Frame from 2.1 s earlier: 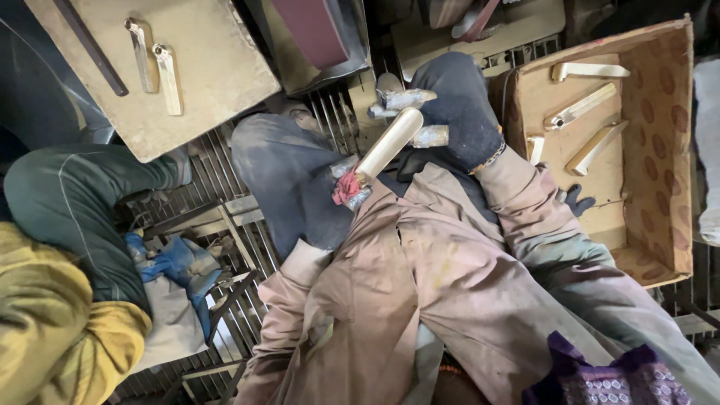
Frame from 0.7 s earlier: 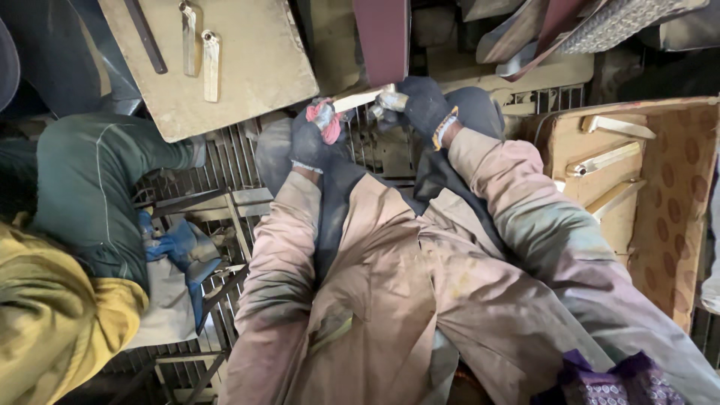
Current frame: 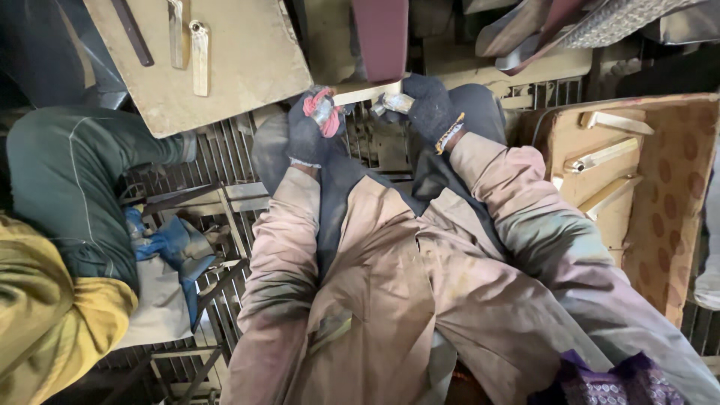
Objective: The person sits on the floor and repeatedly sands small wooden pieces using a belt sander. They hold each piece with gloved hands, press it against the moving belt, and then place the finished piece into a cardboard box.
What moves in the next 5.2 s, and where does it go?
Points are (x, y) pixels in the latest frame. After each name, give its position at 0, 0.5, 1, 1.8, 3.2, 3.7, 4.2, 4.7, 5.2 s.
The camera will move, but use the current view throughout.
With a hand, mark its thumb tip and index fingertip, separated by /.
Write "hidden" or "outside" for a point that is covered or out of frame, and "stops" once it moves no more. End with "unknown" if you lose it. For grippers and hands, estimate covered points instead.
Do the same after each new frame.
brass lever handle: (367, 93) (368, 96) (435, 149) (604, 174) (626, 140) stops
brass lever handle: (200, 58) (200, 58) (200, 58) (200, 58) (200, 58) (207, 54) (232, 102) (222, 108) (207, 101)
left hand: (325, 101)/(321, 93) (325, 105)/(325, 103) (423, 207)/(419, 179) (437, 207)/(452, 198) (241, 112)/(233, 104) (210, 90)/(208, 86) (210, 119)/(219, 121) (200, 136)/(214, 140) (202, 126)/(201, 125)
right hand: (389, 101)/(384, 100) (396, 101)/(391, 103) (509, 143)/(475, 116) (719, 187)/(715, 159) (462, 126)/(456, 105) (457, 120)/(451, 98) (459, 123)/(453, 103) (463, 125)/(457, 105) (462, 124)/(459, 105)

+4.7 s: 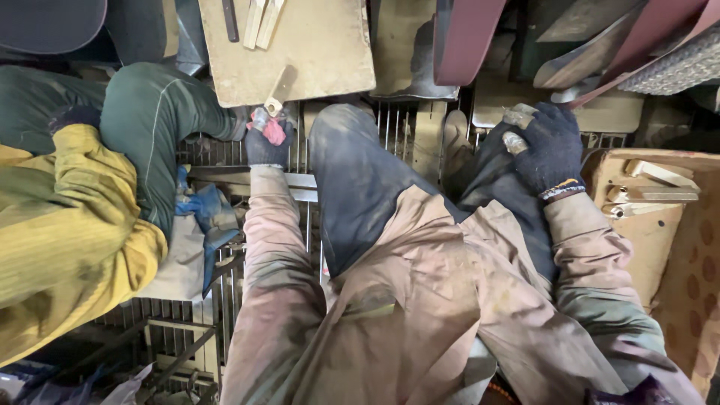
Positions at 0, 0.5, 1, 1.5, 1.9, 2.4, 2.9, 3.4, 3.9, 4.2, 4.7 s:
brass lever handle: (280, 90) (269, 80) (276, 89) (354, 155) (450, 182) (474, 182) (448, 166) (437, 107) (428, 90) (432, 88) (438, 88)
left hand: (253, 111)/(265, 118) (258, 103)/(257, 101) (259, 108)/(255, 105) (300, 178)/(315, 168) (383, 178)/(382, 159) (387, 189)/(383, 161) (398, 174)/(393, 156) (392, 114)/(395, 108) (387, 94)/(388, 91) (390, 93)/(390, 86) (398, 96)/(400, 89)
right hand: (508, 139)/(506, 120) (508, 137)/(508, 118) (509, 140)/(508, 121) (455, 184)/(446, 147) (484, 184)/(475, 164) (494, 185)/(496, 172) (489, 184)/(476, 156) (464, 116)/(455, 112) (454, 89)/(449, 97) (460, 86)/(454, 91) (465, 85)/(457, 85)

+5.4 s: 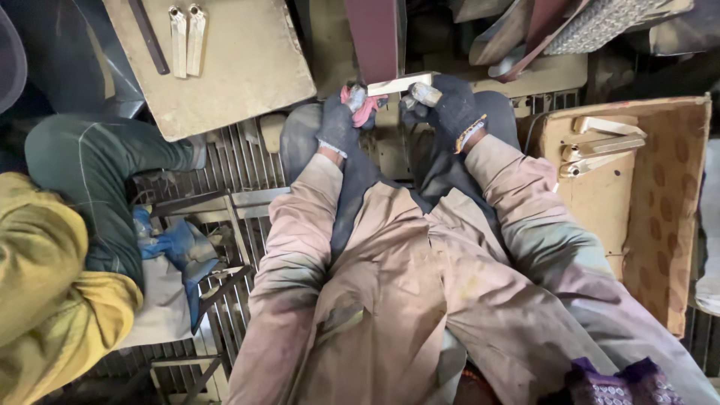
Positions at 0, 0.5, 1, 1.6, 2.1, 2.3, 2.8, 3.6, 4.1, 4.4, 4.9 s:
brass lever handle: (397, 85) (393, 133) (365, 95) (364, 93) (363, 91) (369, 91) (367, 90) (378, 88) (378, 88) (382, 84) (386, 85)
left hand: (372, 92)/(356, 74) (362, 153)/(360, 137) (328, 106)/(330, 96) (329, 102)/(329, 96) (330, 94)/(331, 87) (332, 101)/(333, 92) (339, 96)/(339, 88) (353, 96)/(340, 82) (363, 90)/(345, 70) (354, 97)/(345, 85) (351, 100)/(347, 91)
right hand: (415, 93)/(408, 90) (418, 153)/(414, 141) (389, 102)/(383, 100) (380, 96)/(381, 101) (384, 89)/(381, 92) (385, 93)/(384, 97) (390, 88)/(387, 91) (394, 89)/(391, 90) (397, 87)/(393, 88) (399, 86)/(394, 85) (404, 85)/(400, 81)

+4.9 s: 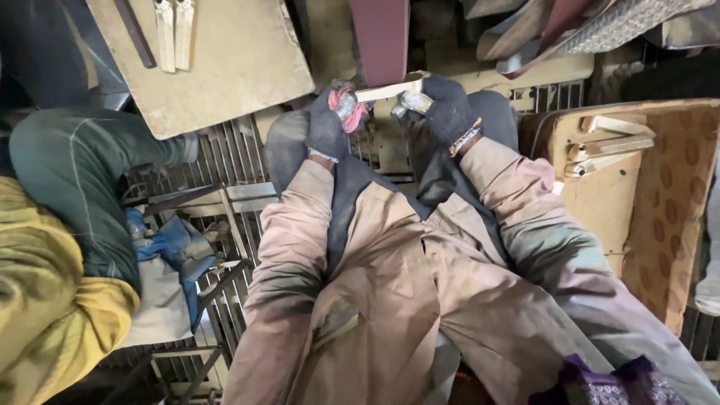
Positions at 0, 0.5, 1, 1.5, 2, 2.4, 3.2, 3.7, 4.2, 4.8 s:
brass lever handle: (387, 91) (390, 95) (412, 140) (402, 92) (397, 90) (402, 93) (392, 93) (391, 97) (401, 147) (421, 179)
left hand: (350, 104)/(346, 94) (355, 101)/(342, 88) (367, 161)/(376, 145) (377, 100)/(368, 83) (366, 98)/(369, 84) (370, 103)/(363, 83) (371, 105)/(358, 84) (369, 105)/(356, 81) (362, 176)/(360, 164) (379, 205)/(379, 181)
right hand: (407, 95)/(402, 91) (409, 102)/(404, 104) (447, 148)/(443, 141) (428, 97)/(424, 97) (426, 86)/(422, 89) (425, 96)/(420, 92) (415, 87)/(409, 85) (415, 95)/(410, 86) (428, 154)/(436, 137) (442, 201)/(440, 165)

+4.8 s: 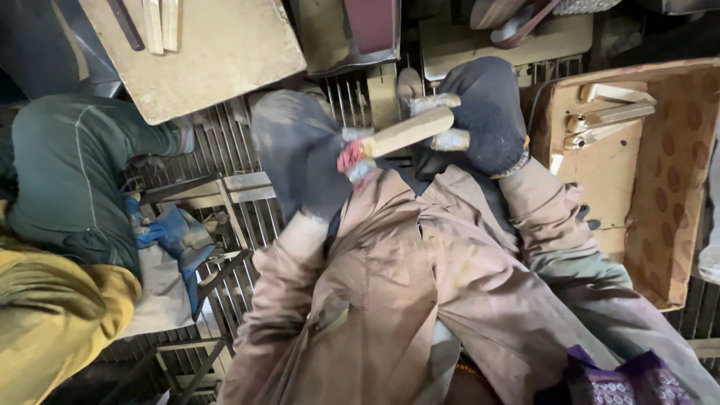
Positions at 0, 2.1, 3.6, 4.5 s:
brass lever handle: (407, 132) (390, 78) (380, 114) (367, 66)
left hand: (369, 165)/(368, 141) (354, 107)/(352, 92) (333, 139)/(333, 131) (326, 85)/(325, 82)
right hand: (426, 144)/(424, 111) (413, 75)/(409, 74) (408, 125)/(399, 105) (388, 60)/(383, 64)

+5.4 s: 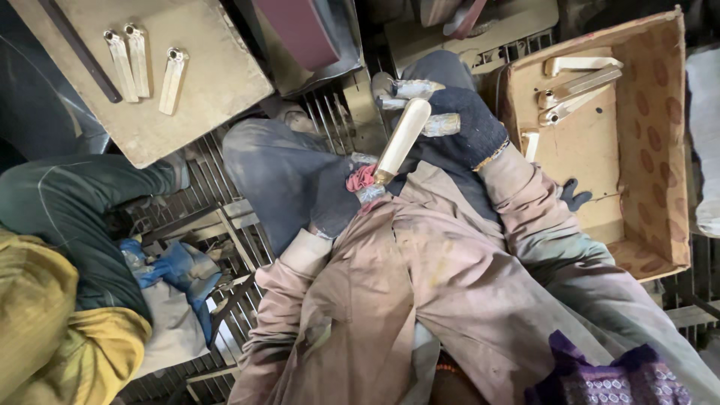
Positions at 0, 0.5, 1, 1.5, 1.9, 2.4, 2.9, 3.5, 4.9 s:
brass lever handle: (402, 141) (405, 141) (368, 141) (331, 79) (326, 76) (326, 80) (351, 100) (509, 118) (550, 98)
left hand: (374, 185)/(374, 170) (380, 194)/(378, 176) (330, 176)/(328, 170) (295, 100)/(290, 97) (295, 94)/(295, 94) (304, 99)/(296, 98) (315, 131)/(322, 125) (369, 159)/(379, 151) (229, 127)/(231, 113)
right hand: (432, 91)/(398, 84) (433, 93)/(403, 87) (389, 148)/(374, 125) (351, 78)/(348, 82) (344, 68)/(341, 72) (339, 74)/(339, 78) (375, 104)/(388, 88) (562, 87)/(538, 60) (389, 120)/(375, 101)

